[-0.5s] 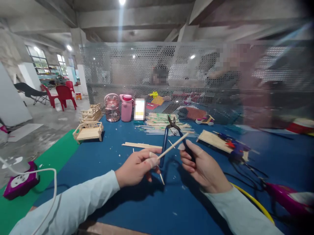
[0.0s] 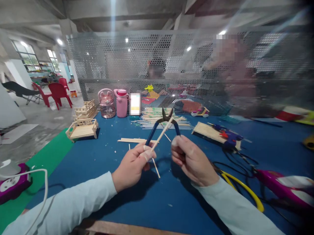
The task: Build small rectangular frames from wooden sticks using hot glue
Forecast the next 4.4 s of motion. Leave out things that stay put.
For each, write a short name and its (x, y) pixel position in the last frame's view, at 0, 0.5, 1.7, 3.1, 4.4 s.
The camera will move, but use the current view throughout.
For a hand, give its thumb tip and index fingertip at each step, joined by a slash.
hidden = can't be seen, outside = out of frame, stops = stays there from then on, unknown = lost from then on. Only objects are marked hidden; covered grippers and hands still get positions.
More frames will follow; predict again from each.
wooden stick: (159, 138) (153, 137) (145, 140) (145, 156) (143, 175)
blue-handled cutting pliers: (165, 127) (186, 132) (156, 151) (177, 146) (177, 146)
left hand: (175, 150)/(176, 160) (170, 148)/(172, 156) (168, 146)/(167, 154) (163, 159)/(168, 149) (154, 180)/(155, 172)
right hand: (195, 138)/(197, 146) (197, 163)/(186, 128) (192, 167)/(172, 146) (191, 153)/(201, 142) (176, 175)/(174, 178)

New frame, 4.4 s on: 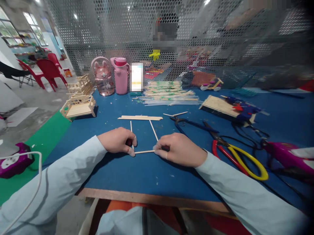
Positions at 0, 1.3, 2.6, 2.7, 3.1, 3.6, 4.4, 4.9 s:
short wooden stick piece: (181, 114) (177, 114) (144, 114) (141, 115) (140, 122) (142, 120) (140, 121) (142, 119)
small bunch of long wooden sticks: (140, 117) (140, 117) (142, 110) stops
left hand: (157, 156)/(158, 148) (160, 140)/(155, 141) (150, 117)/(151, 118) (148, 115)/(149, 115) (150, 120)/(154, 118) (153, 123)/(156, 121) (147, 122)/(151, 118) (155, 124)/(156, 123)
right hand: (180, 150)/(177, 153) (201, 117)/(196, 116) (175, 115)/(173, 117) (172, 117)/(170, 119) (171, 121)/(167, 122) (183, 114)/(177, 114) (174, 120)/(171, 121) (182, 127)/(174, 129)

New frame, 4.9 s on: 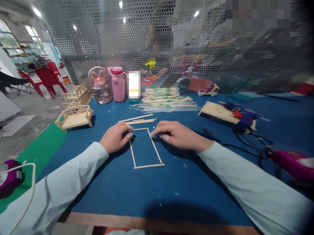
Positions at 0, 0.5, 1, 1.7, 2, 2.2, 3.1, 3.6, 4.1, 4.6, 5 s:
wooden stick: (149, 166) (155, 164) (154, 163) (149, 165) (149, 165) (149, 165) (147, 166) stops
wooden stick: (132, 149) (132, 149) (132, 149) (130, 132) (132, 147) (132, 147) (132, 147) (132, 147) (131, 147) (133, 147) (133, 149)
left hand: (153, 134)/(155, 132) (177, 169)/(171, 168) (174, 165)/(168, 168) (166, 145)/(161, 148) (147, 122)/(149, 121) (158, 121)/(162, 119) (162, 124)/(166, 121) (147, 131)/(149, 128) (158, 172)/(161, 166) (157, 155)/(161, 152) (142, 135)/(147, 124)
right hand: (182, 136)/(173, 138) (184, 153)/(175, 158) (184, 154)/(178, 160) (186, 153)/(177, 156) (187, 143)/(178, 141) (187, 156)/(180, 159) (182, 179)/(169, 183) (186, 148)/(177, 136) (179, 161)/(175, 157) (179, 153)/(176, 151) (165, 148)/(153, 146)

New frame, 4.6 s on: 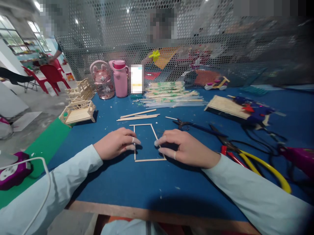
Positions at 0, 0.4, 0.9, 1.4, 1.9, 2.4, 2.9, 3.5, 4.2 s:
left hand: (159, 150)/(163, 147) (144, 131)/(149, 120) (149, 140)/(153, 126) (149, 140)/(154, 127) (149, 139)/(153, 124) (157, 157)/(157, 129) unknown
right hand: (181, 149)/(178, 147) (167, 144)/(155, 141) (160, 146)/(151, 145) (157, 147)/(150, 144) (167, 146)/(158, 141) (170, 158)/(170, 161) (168, 158)/(169, 162) (196, 146)/(194, 145) (189, 156)/(188, 159)

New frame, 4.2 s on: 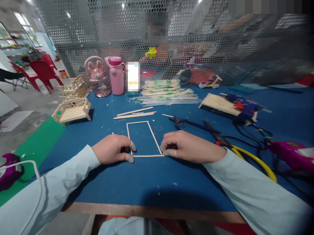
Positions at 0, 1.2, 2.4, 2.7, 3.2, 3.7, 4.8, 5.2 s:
left hand: (157, 162)/(156, 152) (163, 167)/(157, 152) (156, 162)/(157, 150) (154, 156)/(158, 140) (152, 150)/(154, 142) (155, 151)/(154, 143) (156, 151)/(153, 136) (156, 151)/(152, 136)
right hand: (186, 152)/(185, 155) (180, 157)/(176, 157) (185, 148)/(171, 147) (182, 145)/(173, 143) (180, 146)/(173, 143) (183, 146)/(178, 144) (186, 154)/(190, 156) (186, 154)/(189, 156)

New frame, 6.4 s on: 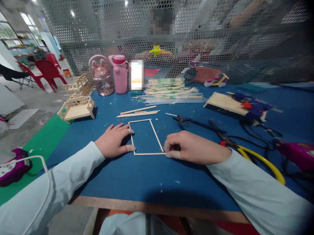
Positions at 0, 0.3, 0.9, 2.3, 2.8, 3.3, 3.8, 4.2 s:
left hand: (158, 149)/(156, 134) (160, 146)/(158, 135) (167, 156)/(163, 156) (131, 110)/(133, 110) (144, 124)/(146, 118) (147, 125)/(149, 117) (147, 126)/(151, 119) (147, 126)/(151, 120)
right hand: (189, 153)/(192, 155) (189, 143)/(179, 142) (184, 145)/(177, 148) (195, 125)/(187, 122) (190, 127)/(184, 126) (161, 121)/(159, 121) stops

